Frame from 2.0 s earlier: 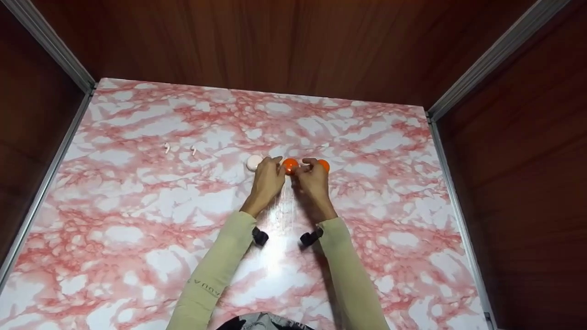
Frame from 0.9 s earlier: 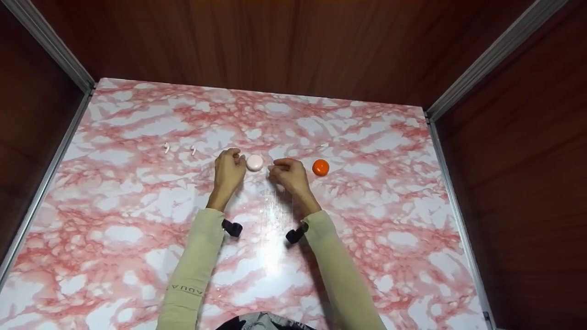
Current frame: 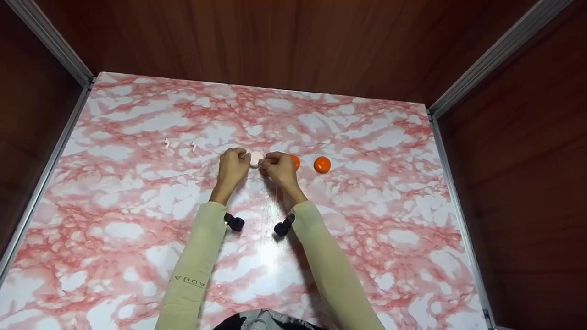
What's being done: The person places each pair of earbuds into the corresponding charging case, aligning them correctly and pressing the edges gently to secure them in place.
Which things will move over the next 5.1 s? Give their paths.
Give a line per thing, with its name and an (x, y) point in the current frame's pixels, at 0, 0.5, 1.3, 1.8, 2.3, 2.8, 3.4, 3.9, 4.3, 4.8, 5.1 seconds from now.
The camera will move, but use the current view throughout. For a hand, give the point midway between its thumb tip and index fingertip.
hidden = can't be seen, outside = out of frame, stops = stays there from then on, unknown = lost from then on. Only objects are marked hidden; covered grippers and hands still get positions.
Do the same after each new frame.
pale pink round charging case: (256, 159) (255, 161) (265, 158) (277, 163) (291, 171) (292, 176) (290, 178) stops
left hand: (254, 151) (254, 152) (265, 152) (278, 157) (290, 165) (296, 168) (295, 169) (294, 169) (291, 170) (287, 171) (285, 171)
right hand: (267, 156) (264, 157) (272, 157) (284, 162) (296, 170) (297, 175) (295, 176) stops

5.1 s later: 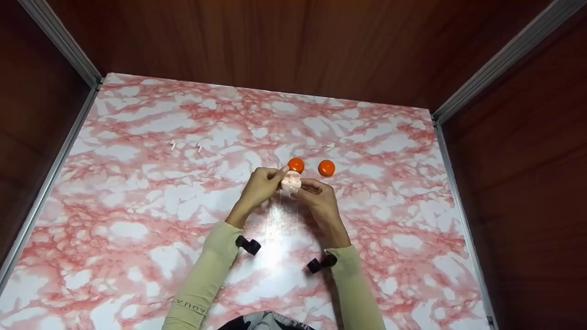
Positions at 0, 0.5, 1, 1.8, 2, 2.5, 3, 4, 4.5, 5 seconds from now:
left hand: (290, 173) (274, 162) (250, 145) (212, 139) (213, 139) (215, 136) (215, 139) (217, 140) (218, 140) (243, 135)

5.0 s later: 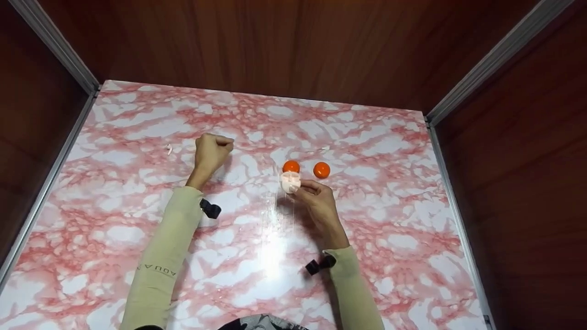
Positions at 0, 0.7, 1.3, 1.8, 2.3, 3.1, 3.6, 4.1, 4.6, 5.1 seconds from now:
pale pink earbud: hidden (272, 153) (291, 167) (296, 171) (297, 172) (298, 173) (297, 175) (298, 177) stops
left hand: (239, 139) (275, 145) (294, 158) (300, 165) (301, 167) (302, 167) (300, 170) (301, 172) (301, 173) (292, 165)

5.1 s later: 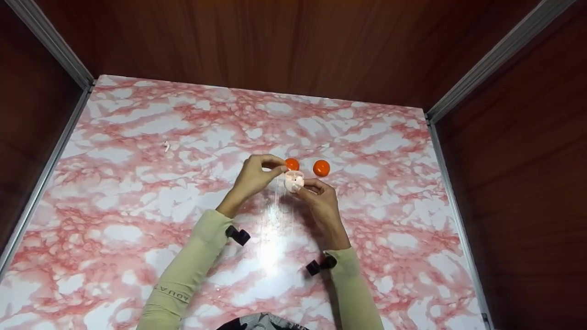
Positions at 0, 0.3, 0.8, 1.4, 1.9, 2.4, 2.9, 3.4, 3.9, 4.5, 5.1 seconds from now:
left hand: (292, 164) (280, 160) (242, 149) (201, 143) (180, 141) (172, 143) (175, 144) (172, 142) (170, 143) (173, 143) (174, 141)

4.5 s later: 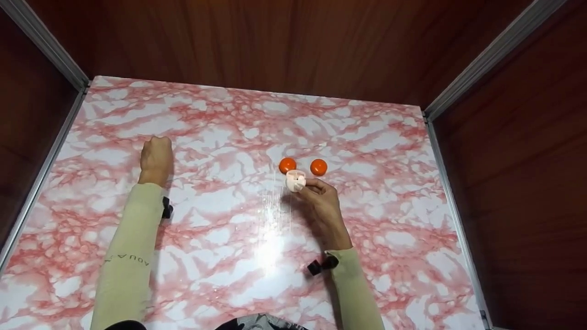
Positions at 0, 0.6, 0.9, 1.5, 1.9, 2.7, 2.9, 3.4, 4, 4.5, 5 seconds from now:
pale pink earbud: hidden hidden hidden (227, 145) (248, 152) (276, 164) (281, 166) (286, 171) (287, 174) (287, 178) (287, 179)
left hand: (169, 144) (170, 141) (194, 134) (230, 138) (251, 144) (278, 157) (284, 159) (291, 164) (293, 167) stops

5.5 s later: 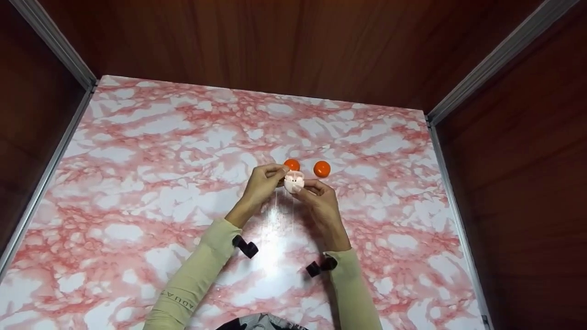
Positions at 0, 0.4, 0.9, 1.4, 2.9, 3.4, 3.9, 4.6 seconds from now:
pale pink round charging case: (294, 182) (293, 183) (294, 183) (294, 184) (262, 170) (261, 167) stops
left hand: (293, 167) (298, 170) (299, 171) (299, 173) (263, 161) (260, 157) stops
right hand: (301, 183) (300, 184) (301, 184) (301, 184) (268, 169) (265, 165) stops

